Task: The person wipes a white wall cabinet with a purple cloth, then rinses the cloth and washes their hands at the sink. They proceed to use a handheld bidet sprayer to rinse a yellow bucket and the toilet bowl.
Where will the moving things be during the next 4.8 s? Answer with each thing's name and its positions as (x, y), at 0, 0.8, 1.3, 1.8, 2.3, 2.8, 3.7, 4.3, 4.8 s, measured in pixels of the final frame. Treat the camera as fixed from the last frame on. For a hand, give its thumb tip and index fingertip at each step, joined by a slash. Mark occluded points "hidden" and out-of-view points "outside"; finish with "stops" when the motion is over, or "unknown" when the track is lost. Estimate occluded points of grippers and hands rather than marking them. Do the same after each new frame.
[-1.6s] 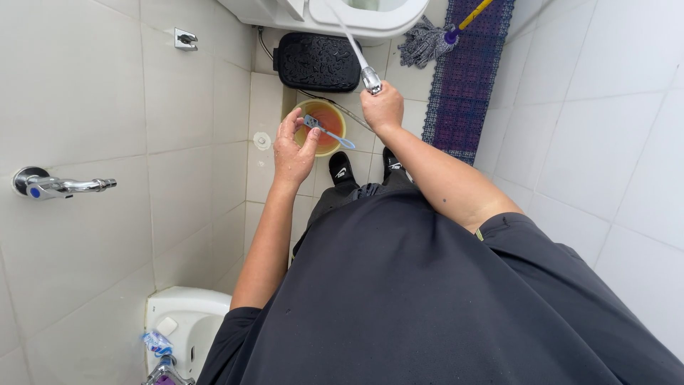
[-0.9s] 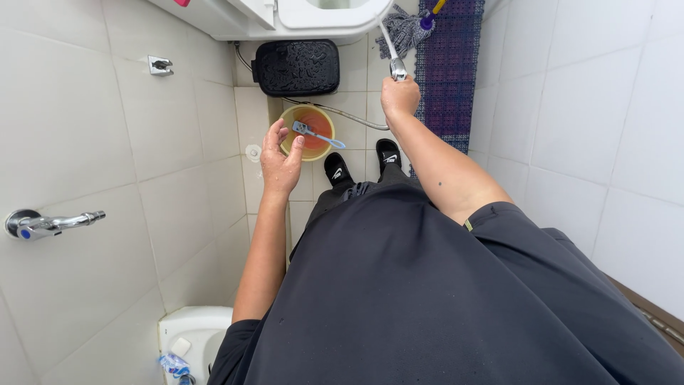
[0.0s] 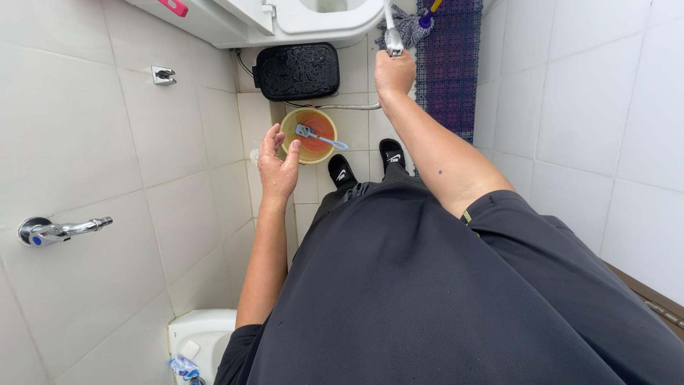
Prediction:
chrome handheld bidet sprayer: (394, 46) (368, 57) (375, 64) (373, 50) (404, 42) (464, 50) (356, 61) (321, 80) (376, 80)
left hand: (297, 142)/(277, 125) (295, 141)/(277, 125) (297, 141)/(279, 125) (309, 130)/(291, 114) (339, 106)/(322, 87) (359, 99)/(343, 78) (293, 118)/(282, 95) (283, 125)/(273, 100) (302, 127)/(293, 102)
right hand: (383, 56)/(382, 60) (357, 65)/(360, 71) (367, 76)/(368, 83) (366, 64)/(367, 68) (396, 52)/(394, 60) (454, 43)/(451, 52) (343, 63)/(348, 73) (306, 81)/(313, 90) (358, 74)/(360, 82)

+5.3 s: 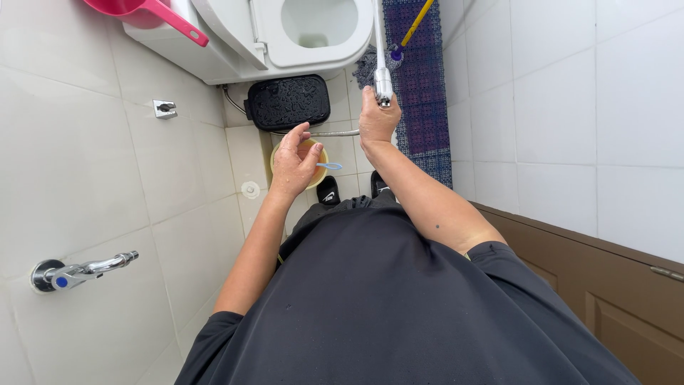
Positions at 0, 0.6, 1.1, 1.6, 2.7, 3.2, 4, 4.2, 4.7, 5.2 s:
chrome handheld bidet sprayer: (384, 91) (421, 84) (425, 89) (446, 96) (389, 72) (438, 68) (435, 77) (454, 95) (465, 123) (467, 139)
left hand: (319, 145)/(307, 125) (317, 138)/(306, 118) (319, 134)/(309, 113) (315, 136)/(304, 115) (314, 132)/(304, 111) (309, 135)/(297, 116) (308, 137)/(298, 118) stops
right hand: (366, 88)/(367, 95) (406, 76)/(406, 83) (411, 77)/(410, 84) (437, 81)/(433, 88) (381, 67)/(384, 70) (423, 52)/(424, 63) (422, 64)/(422, 75) (438, 87)/(438, 93) (454, 118)/(447, 119) (456, 135)/(451, 135)

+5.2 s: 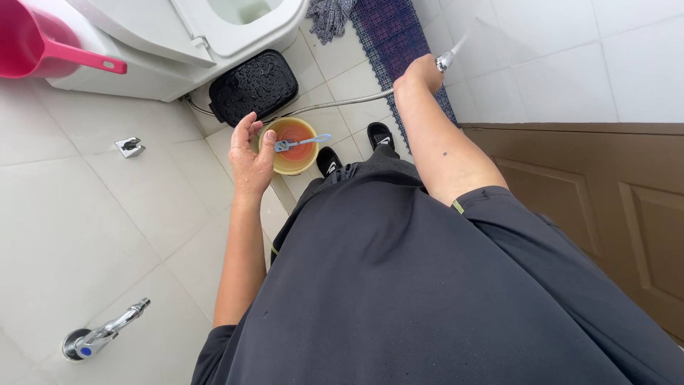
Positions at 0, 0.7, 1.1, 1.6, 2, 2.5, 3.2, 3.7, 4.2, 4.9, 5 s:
chrome handheld bidet sprayer: (444, 62) (387, 53) (404, 72) (405, 51) outside outside outside (269, 4) outside outside outside
left hand: (271, 131)/(253, 114) (265, 137)/(250, 120) (274, 136)/(260, 119) (288, 124)/(275, 107) (329, 84)/(315, 67) (393, 39)/(379, 11) (366, 48)/(350, 30) (290, 50)/(277, 37) (308, 44)/(300, 24) (360, 17)/(354, 14) (355, 22)/(349, 16)
right hand: (429, 62)/(425, 63) (376, 62)/(379, 65) (388, 79)/(392, 80) (393, 52)/(396, 54) outside outside (341, 8)/(343, 9) (249, 18)/(250, 19) outside/(277, 5) (352, 6)/(338, 1) (347, 14)/(332, 7)

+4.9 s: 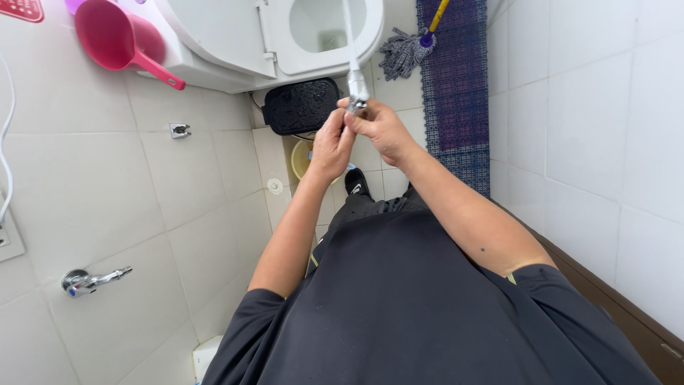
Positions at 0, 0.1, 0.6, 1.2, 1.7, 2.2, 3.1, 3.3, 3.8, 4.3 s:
chrome handheld bidet sprayer: (358, 98) (351, 100) (357, 72) (361, 84) (377, 74) (390, 62) (363, 96) (369, 96) (387, 70) (309, 79)
left hand: (354, 123)/(353, 117) (347, 127)/(348, 118) (338, 131)/(326, 111) (317, 156)/(307, 135) (316, 159)/(308, 139) (321, 162)/(313, 142) (386, 15)/(387, 0) outside/(406, 2) (352, 9)/(364, 21) (298, 104)/(297, 76)
right hand: (347, 116)/(341, 104) (340, 120)/(334, 108) (338, 89)/(344, 80) (338, 96)/(351, 86) (350, 94)/(362, 79) (365, 81)/(373, 72) (339, 118)/(349, 98) (349, 117)/(357, 98) (368, 88)/(369, 79) (302, 96)/(297, 91)

